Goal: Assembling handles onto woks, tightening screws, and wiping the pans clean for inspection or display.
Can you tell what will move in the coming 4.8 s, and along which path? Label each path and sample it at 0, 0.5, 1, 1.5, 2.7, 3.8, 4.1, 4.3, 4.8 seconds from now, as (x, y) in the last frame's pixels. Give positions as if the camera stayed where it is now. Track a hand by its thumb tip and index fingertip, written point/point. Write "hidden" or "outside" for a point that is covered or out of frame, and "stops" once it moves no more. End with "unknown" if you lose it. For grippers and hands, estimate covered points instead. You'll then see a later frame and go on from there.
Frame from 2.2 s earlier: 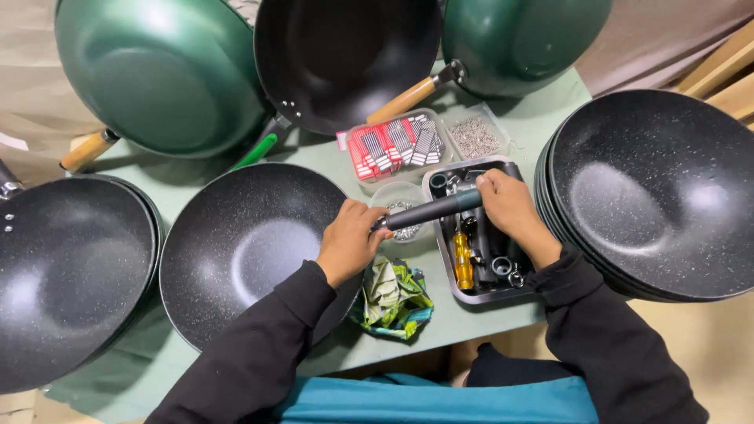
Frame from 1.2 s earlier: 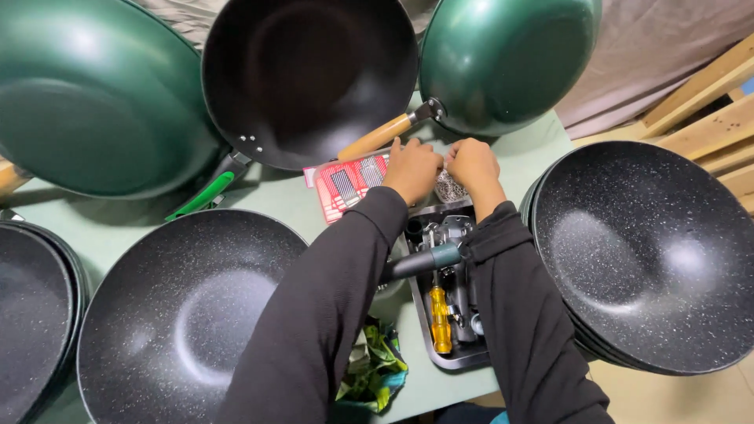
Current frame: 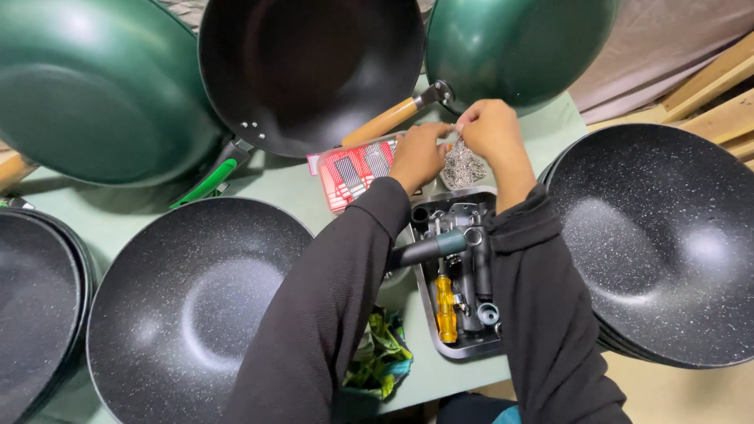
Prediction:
small silver ball chain: (457, 132) (424, 136) (344, 235) (327, 256) hidden (448, 113) (440, 115) (422, 118) (317, 227)
left hand: (446, 146)/(453, 129) (420, 135)/(429, 120) (328, 232)/(336, 220) (283, 260)/(315, 244) (442, 114)/(443, 132) (436, 119)/(444, 117) (436, 123)/(435, 119) (418, 133)/(418, 127) (285, 224)/(298, 231)
right hand: (464, 128)/(461, 132) (429, 139)/(427, 136) (347, 237)/(347, 228) (340, 249)/(333, 239) (456, 145)/(454, 151) (461, 98)/(456, 103) (451, 99)/(448, 101) (431, 110)/(432, 107) (344, 230)/(336, 221)

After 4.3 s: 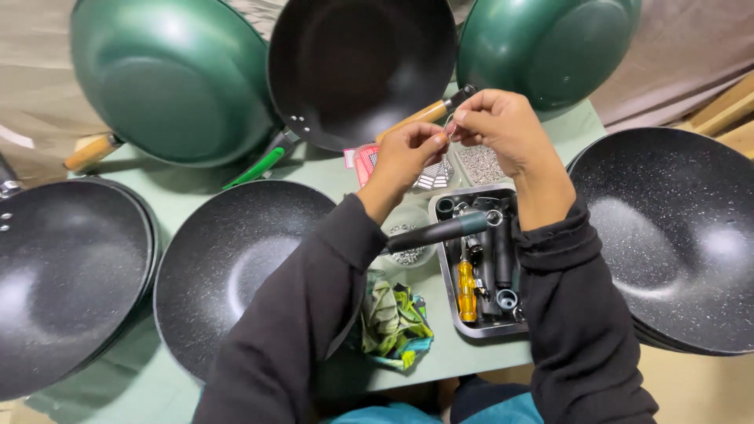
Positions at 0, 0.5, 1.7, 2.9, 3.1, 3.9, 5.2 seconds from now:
small silver ball chain: (449, 124) (356, 211) (333, 255) (425, 143) (404, 132) hidden (347, 189)
left hand: (444, 137)/(443, 132) (329, 206)/(339, 214) (318, 256)/(319, 228) (382, 174)/(383, 169) (383, 152)/(385, 150) (366, 177)/(355, 159) (340, 239)/(345, 224)
right hand: (458, 116)/(458, 113) (379, 215)/(372, 208) (346, 251)/(344, 245) (435, 121)/(431, 114) (409, 114)/(408, 107) (385, 170)/(386, 160) (352, 187)/(347, 173)

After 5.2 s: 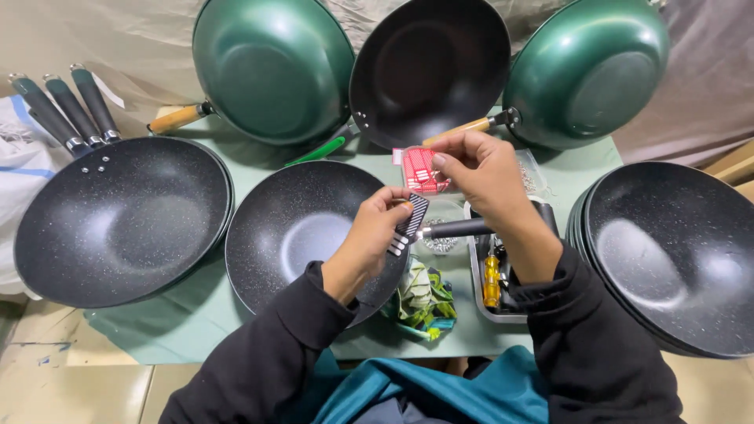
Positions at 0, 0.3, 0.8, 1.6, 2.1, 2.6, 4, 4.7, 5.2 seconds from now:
small silver ball chain: (430, 160) (431, 208) (470, 234) (546, 227) (547, 220) (546, 221) (536, 215) (525, 224) (525, 225)
black and white striped tag: (408, 221) (412, 245) (452, 256) (506, 260) (504, 246) (504, 245) (524, 229) (522, 228) (515, 231)
left hand: (407, 205)/(411, 195) (422, 210)/(439, 213) (461, 245)/(462, 227) (514, 246)/(516, 247) (507, 234)/(506, 241) (506, 234)/(508, 236) (532, 224)/(534, 215) (521, 212)/(525, 212) (516, 216)/(522, 214)
right hand: (435, 159)/(432, 147) (438, 203)/(436, 192) (472, 236)/(470, 223) (565, 212)/(566, 205) (571, 202)/(572, 198) (565, 205)/(566, 200) (536, 218)/(540, 208) (513, 240)/(513, 229) (536, 248)/(534, 241)

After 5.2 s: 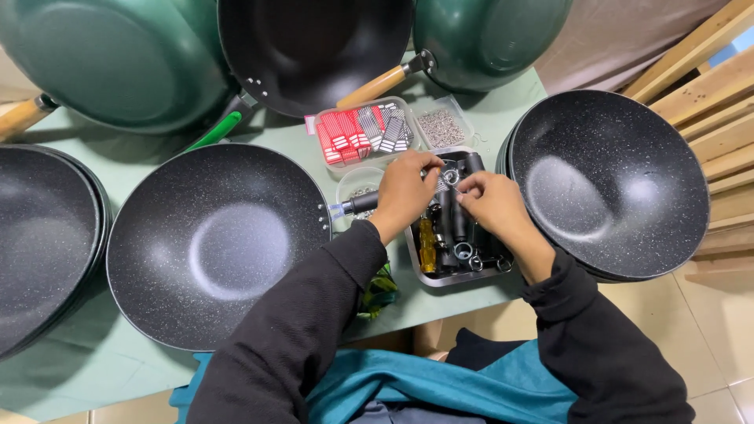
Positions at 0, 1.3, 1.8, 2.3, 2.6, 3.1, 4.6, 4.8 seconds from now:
small silver ball chain: (449, 178) (442, 180) (437, 176) (438, 173) (437, 165) (445, 169) stops
black and white striped tag: (437, 187) (436, 192) (433, 194) (433, 186) (425, 168) (432, 174) hidden hidden
left hand: (435, 171)/(441, 168) (440, 179)/(444, 175) (435, 174)/(443, 171) (439, 197)/(442, 170) (421, 172)/(430, 164) (435, 177)/(441, 169) stops
right hand: (465, 199)/(463, 192) (445, 182)/(444, 179) (440, 183)/(439, 180) (444, 180)/(443, 169) (446, 179)/(443, 170) (447, 176)/(455, 164) (453, 182)/(457, 175) (444, 183)/(447, 176)

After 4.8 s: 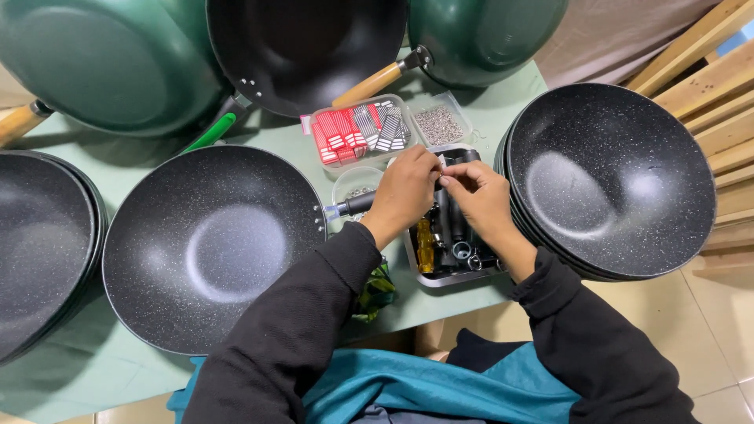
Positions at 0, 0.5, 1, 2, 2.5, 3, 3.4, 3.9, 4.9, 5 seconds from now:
black and white striped tag: hidden (432, 166) (434, 169) (438, 179) (441, 183) (438, 196) (436, 203) stops
left hand: (436, 171)/(436, 171) (434, 171)/(440, 151) (436, 175)/(443, 159) (431, 173)/(444, 172) (436, 175)/(445, 172) (432, 174)/(442, 162) (436, 177)/(444, 164) (437, 176)/(445, 168) (444, 174)/(447, 175) (445, 174)/(447, 176)
right hand: (442, 179)/(445, 172) (448, 173)/(450, 170) (448, 174)/(449, 170) (450, 179)/(449, 172) (450, 180)/(450, 173) (453, 175)/(449, 169) (455, 169)/(453, 163) (448, 167)/(449, 162) (449, 170)/(451, 166) (450, 175)/(451, 169)

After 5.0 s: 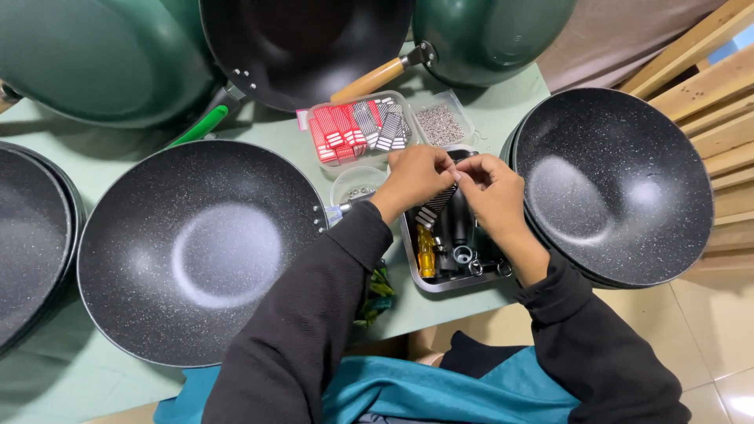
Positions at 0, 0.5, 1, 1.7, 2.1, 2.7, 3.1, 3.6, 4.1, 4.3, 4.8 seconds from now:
small silver ball chain: (456, 173) (452, 171) (447, 166) stops
left hand: (451, 175)/(452, 178) (444, 173)/(449, 173) (440, 171)/(446, 166) (443, 171)/(442, 164) (443, 169)/(444, 164) (442, 168)/(442, 164) (442, 167)/(442, 161) (444, 165)/(449, 162) (440, 160)/(448, 158) (440, 163)/(452, 163) (441, 167)/(449, 155)
right hand: (456, 176)/(458, 171) (451, 171)/(458, 171) (447, 166)/(457, 166) (448, 164)/(453, 167) (446, 164)/(449, 165) (447, 171)/(446, 162) (447, 175)/(453, 160) (449, 175)/(456, 154) (452, 169)/(466, 150) stops

